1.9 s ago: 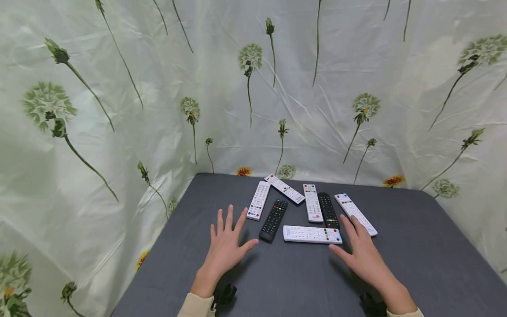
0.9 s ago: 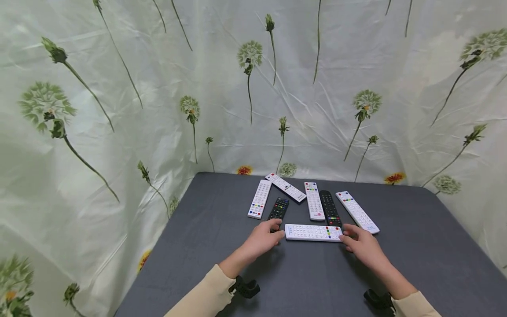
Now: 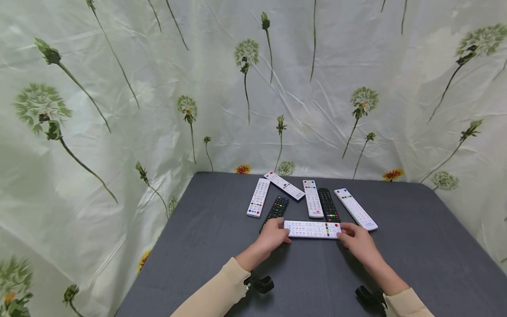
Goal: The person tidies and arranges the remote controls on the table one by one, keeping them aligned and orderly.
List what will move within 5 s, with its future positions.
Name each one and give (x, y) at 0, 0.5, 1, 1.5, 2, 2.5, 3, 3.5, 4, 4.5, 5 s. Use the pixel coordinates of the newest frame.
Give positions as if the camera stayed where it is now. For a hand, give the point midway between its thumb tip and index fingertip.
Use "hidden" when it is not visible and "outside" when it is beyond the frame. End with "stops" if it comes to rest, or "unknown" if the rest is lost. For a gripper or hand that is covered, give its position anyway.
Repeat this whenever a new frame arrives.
white remote control: (312, 230) (310, 225) (296, 222) (280, 220) (259, 225) (243, 225) (228, 226) (219, 233) stops
left hand: (284, 227) (286, 224) (273, 229) (259, 233) (244, 244) (231, 249) (216, 245) (207, 250) (203, 251) (202, 249) (201, 245)
right hand: (338, 232) (338, 223) (324, 212) (304, 201) (276, 198) (253, 197) (236, 205) (227, 214) (226, 219) (219, 233) (221, 229)

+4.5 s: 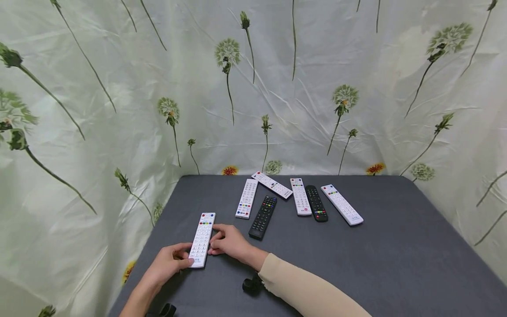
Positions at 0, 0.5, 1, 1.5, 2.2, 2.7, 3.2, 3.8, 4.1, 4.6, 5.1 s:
white remote control: (202, 240) (201, 241) (190, 253) stops
left hand: (190, 255) (189, 251) (201, 220) (222, 193) (234, 183) (238, 189) (240, 193) (244, 194) (244, 195) (235, 200) (223, 202)
right hand: (207, 237) (208, 233) (226, 200) (247, 183) (253, 186) (252, 189) (254, 186) (259, 179) (260, 180) (264, 174) (264, 181)

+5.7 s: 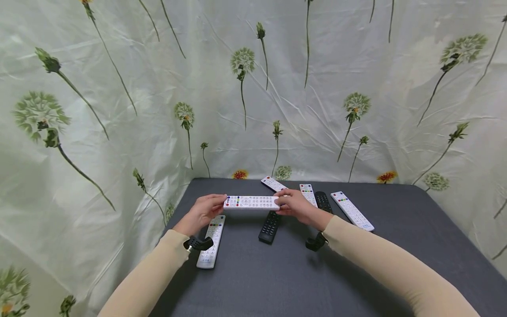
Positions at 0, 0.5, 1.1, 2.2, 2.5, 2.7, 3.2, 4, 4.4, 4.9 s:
white remote control: (252, 203) (249, 208) (241, 224) (236, 239) (237, 240) (237, 240) (235, 244) stops
left hand: (223, 197) (222, 197) (228, 198) (235, 212) (235, 215) (235, 216) (237, 204) (254, 201) (261, 212) (263, 219)
right hand: (272, 201) (265, 214) (246, 239) (238, 249) (238, 250) (237, 250) (242, 238) (278, 207) (277, 217) (275, 221)

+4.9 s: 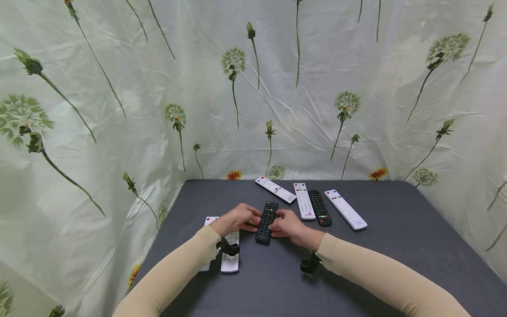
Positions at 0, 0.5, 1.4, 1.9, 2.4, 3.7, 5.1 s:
black remote control: (267, 222) (267, 222) (264, 218) (261, 230) (259, 237) (258, 244) (258, 245)
left hand: (258, 220) (259, 218) (257, 216) (251, 225) (250, 232) (248, 233) (246, 224)
right hand: (271, 221) (271, 220) (268, 216) (264, 226) (262, 234) (261, 241) (264, 232)

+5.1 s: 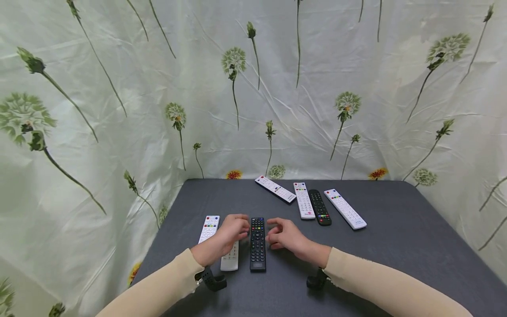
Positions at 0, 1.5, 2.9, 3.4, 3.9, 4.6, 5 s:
white remote control: (276, 189) (276, 189) (273, 193) (274, 191) (276, 193) (278, 199) (280, 207)
left hand: (246, 223) (250, 174) (252, 183) (252, 178) (254, 177) (258, 180) (261, 185)
right hand: (264, 231) (287, 191) (283, 202) (284, 199) (286, 202) (289, 210) (289, 220)

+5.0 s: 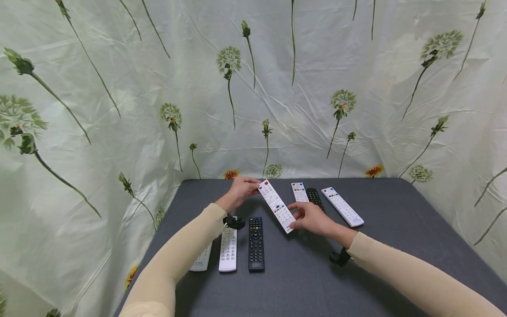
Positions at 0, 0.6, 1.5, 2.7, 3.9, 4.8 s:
white remote control: (277, 206) (279, 225) (280, 237) stops
left hand: (259, 184) (266, 198) (271, 208) (270, 213) (287, 200) (294, 202)
right hand: (287, 219) (284, 238) (282, 253) (282, 251) (307, 209) (307, 208)

